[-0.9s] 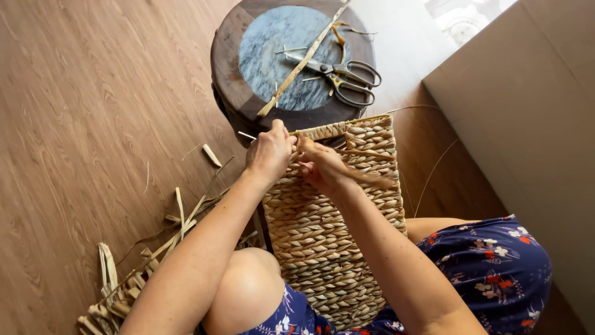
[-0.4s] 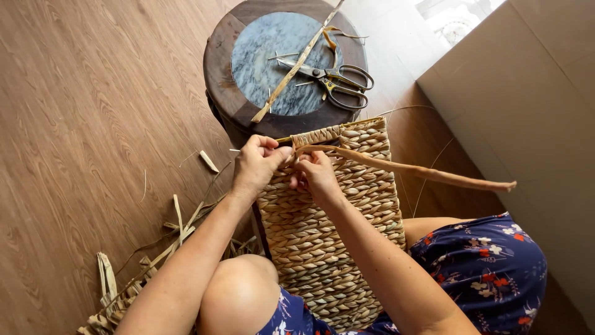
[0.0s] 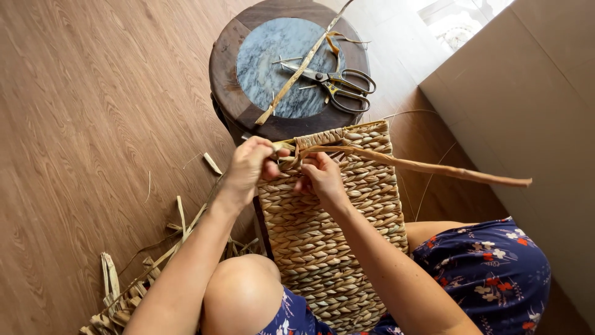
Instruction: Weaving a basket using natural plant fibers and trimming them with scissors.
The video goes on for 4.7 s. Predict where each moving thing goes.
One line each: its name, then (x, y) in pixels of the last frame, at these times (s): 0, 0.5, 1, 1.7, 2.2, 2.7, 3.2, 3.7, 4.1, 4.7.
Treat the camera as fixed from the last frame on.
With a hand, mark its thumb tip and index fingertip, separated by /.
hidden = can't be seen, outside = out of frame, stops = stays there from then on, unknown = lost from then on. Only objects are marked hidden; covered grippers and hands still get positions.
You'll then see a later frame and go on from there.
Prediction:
orange-brown plant fiber strand: (416, 167) (334, 226) (271, 188) (195, 202) (203, 172) (220, 173) (214, 185) (208, 180) (193, 181) (210, 170)
pale tan plant fiber strand: (284, 160) (228, 229) (235, 196) (225, 246) (200, 243) (271, 89) (227, 128) (268, 183) (174, 220) (202, 116)
left hand: (274, 153)/(276, 155) (232, 231)/(249, 234) (239, 146)/(255, 143) (259, 176)/(256, 173) (260, 175)/(266, 173) (272, 162)/(280, 167) (275, 172)/(275, 168) (260, 188)/(247, 172) (254, 186)/(251, 179) (263, 166)/(264, 169)
right hand: (302, 164)/(301, 159) (299, 158)/(293, 148) (288, 153)/(287, 149) (284, 159)/(281, 156) (284, 160)/(279, 153) (288, 163)/(283, 155) (278, 161)/(275, 156) (277, 160)/(277, 155) (271, 176)/(267, 164) (274, 160)/(275, 154)

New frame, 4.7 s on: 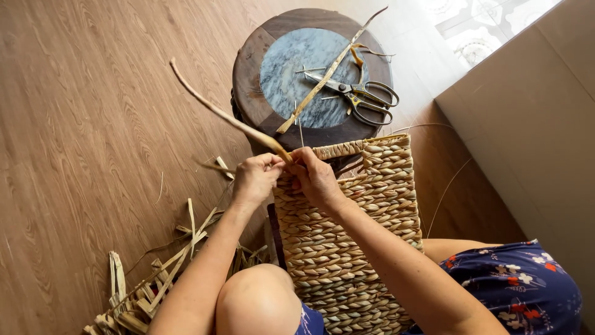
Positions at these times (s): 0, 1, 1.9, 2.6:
orange-brown plant fiber strand: (226, 170) (201, 202) (270, 133) (220, 176)
pale tan plant fiber strand: (228, 117) hidden (263, 220) (261, 200)
left hand: (278, 170)/(279, 173) (256, 187)/(257, 181) (269, 171)/(279, 168) (221, 165)/(227, 160)
right hand: (291, 165)/(292, 159) (287, 160)/(283, 157) (282, 188)/(278, 173) (291, 158)/(286, 152)

